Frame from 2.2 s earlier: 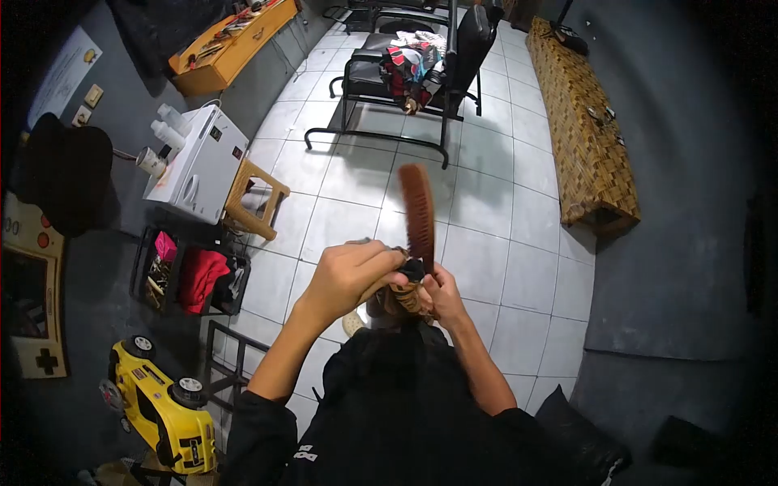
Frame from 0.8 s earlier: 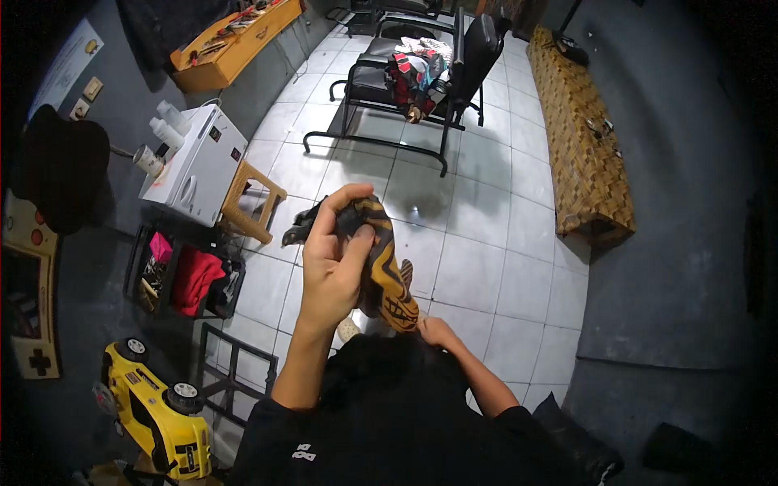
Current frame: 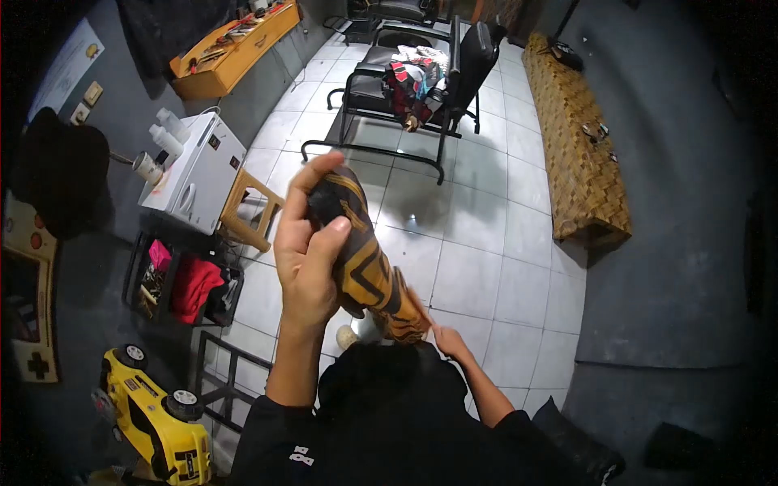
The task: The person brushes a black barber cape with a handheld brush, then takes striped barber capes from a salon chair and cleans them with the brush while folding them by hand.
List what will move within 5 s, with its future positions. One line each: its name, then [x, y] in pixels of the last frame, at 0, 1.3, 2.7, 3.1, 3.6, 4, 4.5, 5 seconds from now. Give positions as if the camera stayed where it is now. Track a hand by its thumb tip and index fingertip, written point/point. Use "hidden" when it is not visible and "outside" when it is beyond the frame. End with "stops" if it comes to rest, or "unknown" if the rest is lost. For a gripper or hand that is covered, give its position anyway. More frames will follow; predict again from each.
brown and black striped barber cape: [367, 265] [408, 306] [432, 303] [367, 314] [302, 316] [276, 339] [242, 317] [318, 296]
brown wooden hand brush: [421, 310] [393, 297] [424, 272] [405, 291] [385, 271] [373, 256] [372, 336] [368, 292]
left hand: [346, 215]/[332, 154] [375, 295]/[329, 292] [428, 265]/[426, 250] [345, 269]/[340, 257] [290, 271]/[288, 265] [280, 292]/[275, 266] [247, 248]/[241, 216] [326, 228]/[324, 202]
right hand: [430, 328]/[434, 332] [414, 320]/[418, 320] [389, 312]/[385, 297] [411, 311]/[415, 310] [371, 319]/[372, 310] [386, 291]/[372, 303] [371, 331]/[381, 336] [367, 302]/[361, 332]

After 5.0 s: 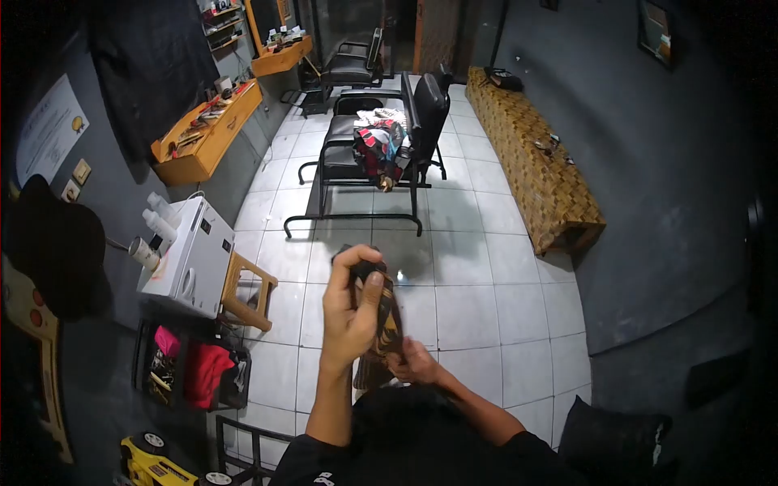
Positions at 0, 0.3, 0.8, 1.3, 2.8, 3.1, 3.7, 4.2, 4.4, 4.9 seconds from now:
brown and black striped barber cape: [383, 326] [397, 315] [442, 286] [457, 283] [465, 304] [448, 292] [439, 298] [444, 310] [452, 309] [441, 311]
brown wooden hand brush: [400, 330] [395, 367] [415, 331] [447, 263] [439, 288] [403, 342] [424, 292] [438, 306] [443, 281] [441, 318]
left hand: [379, 273]/[374, 253] [382, 273]/[369, 252] [437, 255]/[420, 215] [438, 267]/[432, 220] [428, 275]/[436, 262] [412, 252]/[417, 240] [411, 272]/[416, 257] [406, 280]/[398, 269] [436, 281]/[432, 269] [408, 279]/[398, 273]
right hand: [403, 338]/[401, 367] [427, 366]/[436, 371] [408, 339]/[405, 354] [469, 294]/[461, 318] [467, 310]/[455, 330] [430, 344]/[433, 361] [461, 309]/[454, 337] [463, 323]/[464, 333] [473, 306]/[475, 330] [460, 335]/[464, 344]

